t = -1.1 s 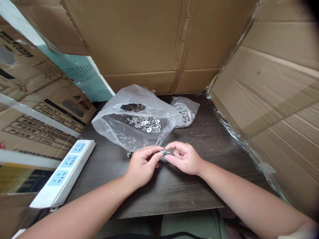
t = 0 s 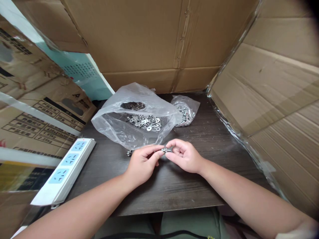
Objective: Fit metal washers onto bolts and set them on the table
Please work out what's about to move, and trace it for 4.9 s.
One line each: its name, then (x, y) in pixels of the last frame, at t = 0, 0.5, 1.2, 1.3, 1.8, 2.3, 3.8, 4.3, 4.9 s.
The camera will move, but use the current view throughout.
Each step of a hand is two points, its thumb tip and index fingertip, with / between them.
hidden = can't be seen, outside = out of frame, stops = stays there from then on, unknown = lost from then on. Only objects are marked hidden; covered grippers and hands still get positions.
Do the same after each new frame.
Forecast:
right hand: (167, 155)/(166, 151) (167, 154)/(167, 155) (168, 151)/(167, 154) (168, 154)/(166, 150) (167, 154)/(166, 154) (168, 152)/(169, 157) (168, 157)/(166, 151) (168, 155)/(167, 156) (168, 153)/(167, 153)

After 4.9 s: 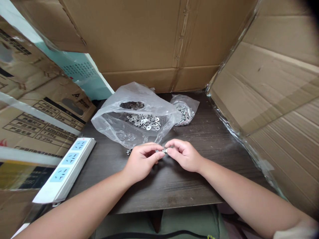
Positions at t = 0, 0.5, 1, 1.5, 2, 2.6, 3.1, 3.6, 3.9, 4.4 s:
right hand: (167, 152)/(166, 152) (167, 155)/(165, 152) (166, 154)/(167, 158) (168, 156)/(165, 150) (167, 153)/(167, 157) (168, 153)/(165, 148) (167, 154)/(165, 153) (167, 152)/(170, 159) (168, 151)/(170, 157) (167, 155)/(166, 155)

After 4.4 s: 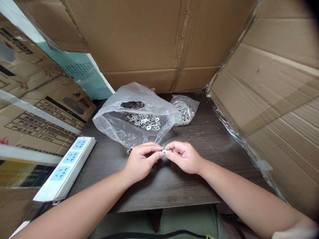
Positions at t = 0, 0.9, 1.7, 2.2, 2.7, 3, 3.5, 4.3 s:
metal bolt fitted with a washer: (165, 151) (166, 151) (165, 152) (166, 157) (162, 153) (163, 151) (165, 151) (165, 154)
left hand: (165, 154)/(166, 152) (165, 154)/(166, 152) (164, 156)/(167, 154) (163, 161)/(168, 158) (165, 159)/(168, 151) (165, 157)/(166, 148) (164, 154)/(166, 150) (166, 157)/(165, 159)
right hand: (167, 155)/(165, 154) (167, 157)/(164, 151) (167, 155)/(169, 159) (168, 156)/(171, 159) (165, 152)/(170, 157) (165, 152)/(170, 155) (166, 151)/(170, 155) (167, 156)/(166, 159)

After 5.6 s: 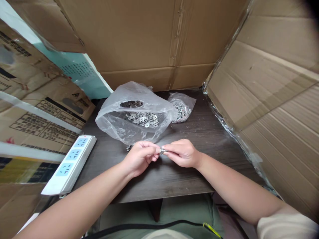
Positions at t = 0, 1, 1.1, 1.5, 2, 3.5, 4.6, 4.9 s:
metal bolt fitted with a washer: (163, 150) (161, 157) (154, 163) (118, 149) (120, 149) stops
silver metal bolt: hidden hidden hidden hidden hidden hidden (181, 168) (175, 165)
left hand: (161, 151)/(160, 151) (158, 158)/(156, 158) (150, 165)/(148, 164) (116, 151)/(114, 151) (119, 151)/(116, 149) (177, 116)/(173, 115) (170, 170)/(178, 167) (167, 170)/(173, 165)
right hand: (168, 155)/(162, 150) (166, 160)/(162, 146) (166, 164)/(161, 149) (160, 157)/(158, 151) (160, 158)/(157, 153) (187, 119)/(183, 123) (160, 126)/(157, 125) (139, 122)/(137, 122)

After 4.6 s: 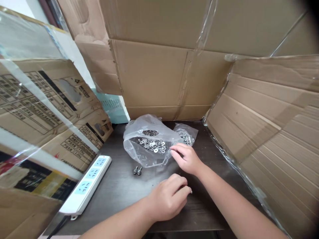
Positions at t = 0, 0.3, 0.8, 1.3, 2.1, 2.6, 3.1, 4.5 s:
silver metal bolt: (191, 193) (186, 188) (166, 161) (167, 161) (165, 161) (159, 152) (160, 152) (175, 164)
flat metal washer: hidden hidden hidden hidden hidden (161, 149) (162, 149) (173, 164)
left hand: (181, 195)/(188, 191) (179, 193)/(185, 187) (166, 165)/(169, 163) (166, 165)/(170, 163) (164, 162)/(167, 161) (161, 153)/(160, 152) (160, 153)/(159, 151) (175, 166)/(174, 166)
right hand: (173, 152)/(169, 150) (152, 146)/(150, 146) (150, 149)/(149, 149) (156, 140)/(155, 144) (149, 146)/(150, 149) (163, 151)/(160, 151) (167, 156)/(163, 151) (171, 160)/(168, 159)

